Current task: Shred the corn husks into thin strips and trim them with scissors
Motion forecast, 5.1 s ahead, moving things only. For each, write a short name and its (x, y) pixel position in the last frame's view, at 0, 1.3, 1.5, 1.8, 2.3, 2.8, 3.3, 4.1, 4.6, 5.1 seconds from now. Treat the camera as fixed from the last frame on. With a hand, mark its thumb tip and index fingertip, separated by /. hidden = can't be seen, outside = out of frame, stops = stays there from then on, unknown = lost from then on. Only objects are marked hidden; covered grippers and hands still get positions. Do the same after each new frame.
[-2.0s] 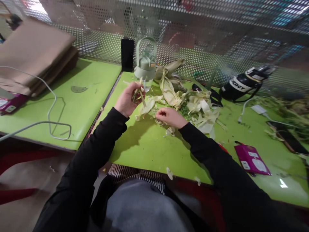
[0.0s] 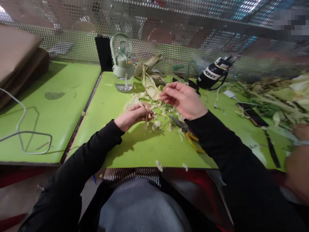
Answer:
left hand: (149, 110)/(149, 111) (150, 111)/(149, 115) (150, 112)/(149, 115) (148, 108)/(146, 111) (149, 113)/(148, 114) (150, 107)/(148, 108) (156, 115)/(155, 115) (157, 110)/(152, 108) (155, 106)/(151, 105) (158, 107)/(152, 105)
right hand: (162, 90)/(165, 90) (151, 110)/(151, 113) (150, 113)/(151, 114) (152, 109)/(146, 109) (151, 115)/(148, 116) (152, 114)/(151, 115) (156, 111)/(157, 113) (154, 110)/(155, 111) (157, 111)/(153, 109) (156, 113)/(154, 109)

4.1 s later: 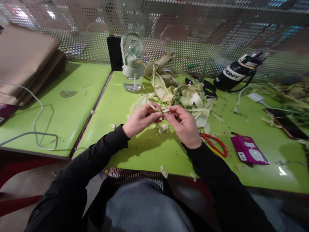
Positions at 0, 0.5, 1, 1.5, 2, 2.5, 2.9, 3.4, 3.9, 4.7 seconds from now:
left hand: (165, 113)/(160, 110) (163, 109)/(158, 108) (166, 110)/(160, 107) (160, 104)/(156, 104) (161, 110)/(160, 109) (163, 111)/(161, 113) (158, 118)/(157, 118) (164, 112)/(161, 111) (163, 112)/(163, 112) (158, 123)/(158, 118)
right hand: (162, 113)/(163, 114) (164, 115)/(161, 111) (164, 116)/(161, 111) (165, 115)/(161, 114) (165, 117)/(160, 116) (165, 114)/(162, 116) (162, 119)/(158, 119) (168, 110)/(169, 113) (163, 115)/(162, 118) (159, 120)/(156, 122)

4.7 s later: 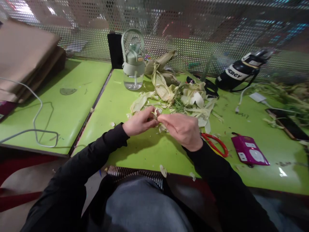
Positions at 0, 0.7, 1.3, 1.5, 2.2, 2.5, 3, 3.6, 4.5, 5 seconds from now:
small bundle of pale corn husk strips: (156, 114) (158, 112) (158, 113) (158, 114) (163, 115) (162, 120) (159, 129) (161, 120) (165, 129) (159, 123)
left hand: (159, 122)/(158, 117) (164, 111)/(162, 111) (166, 113)/(163, 114) (165, 115)/(163, 115) (164, 116)/(166, 109) (163, 117)/(166, 116) (164, 125)/(162, 124) (160, 118)/(161, 117) (165, 131)/(163, 131) (159, 115)/(159, 116)
right hand: (160, 119)/(156, 121) (164, 113)/(164, 117) (162, 115)/(168, 116) (160, 113)/(165, 112) (168, 114)/(168, 114) (171, 117)/(168, 116) (168, 131)/(159, 132) (165, 125)/(155, 125) (168, 119)/(162, 115) (162, 120)/(159, 118)

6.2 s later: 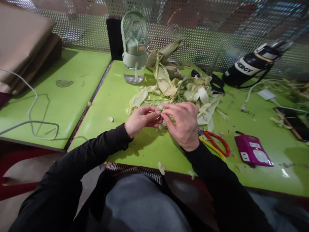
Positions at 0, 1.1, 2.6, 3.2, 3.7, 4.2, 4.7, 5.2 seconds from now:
small bundle of pale corn husk strips: (161, 116) (163, 119) (159, 112) (161, 117) (159, 119) (161, 127) (163, 130) (162, 132)
left hand: (160, 112)/(159, 113) (163, 113)/(161, 114) (154, 106)/(152, 108) (161, 109)/(156, 111) (158, 112)/(156, 112) (159, 122)/(158, 121) (166, 122)/(159, 116) (166, 124)/(158, 118)
right hand: (162, 113)/(161, 113) (165, 113)/(164, 113) (165, 116)/(164, 117) (164, 115)/(160, 115) (164, 113)/(162, 117) (164, 115)/(167, 121) (170, 116)/(171, 118) (163, 121)/(161, 122)

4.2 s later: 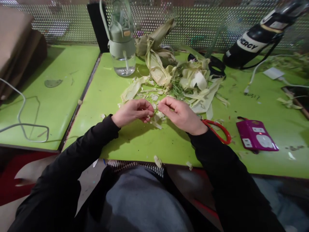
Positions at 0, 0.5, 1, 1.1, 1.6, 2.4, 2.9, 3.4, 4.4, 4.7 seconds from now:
small bundle of pale corn husk strips: (154, 119) (156, 122) (154, 124) (154, 124) (158, 112) (160, 116) (155, 110) (156, 108) (152, 108) (152, 109)
left hand: (153, 114)/(152, 113) (157, 113)/(151, 108) (156, 115)/(149, 110) (157, 115)/(149, 110) (153, 109)/(155, 103) (155, 118)/(155, 121) (151, 109)/(146, 111) (152, 109)/(155, 104) (148, 111)/(149, 112) (149, 110)/(151, 107)
right hand: (155, 105)/(160, 112) (162, 106)/(163, 108) (155, 112)/(153, 114) (156, 112)/(154, 115) (156, 104)/(155, 106) (155, 110)/(158, 114) (156, 107)/(158, 108) (156, 106)/(158, 107) (152, 112)/(154, 113) (154, 110)/(156, 111)

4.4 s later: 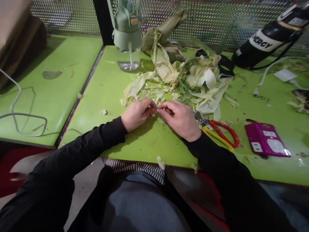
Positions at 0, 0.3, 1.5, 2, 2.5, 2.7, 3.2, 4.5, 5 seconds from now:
small bundle of pale corn husk strips: (157, 105) (157, 106) (161, 112) (160, 108) (161, 112) (161, 116) (161, 113) stops
left hand: (152, 108)/(153, 110) (154, 107)/(155, 104) (161, 111)/(159, 107) (156, 104)/(153, 103) (159, 107)/(157, 107) (160, 114)/(158, 115) (162, 113)/(159, 113) (159, 109)/(160, 110) (160, 106)/(161, 109)
right hand: (157, 110)/(158, 111) (159, 107)/(161, 109) (161, 105)/(162, 107) (165, 105)/(164, 105) (167, 108)/(167, 113) (163, 110)/(163, 115) (163, 107)/(163, 107) (160, 110)/(160, 110) (164, 108)/(159, 108)

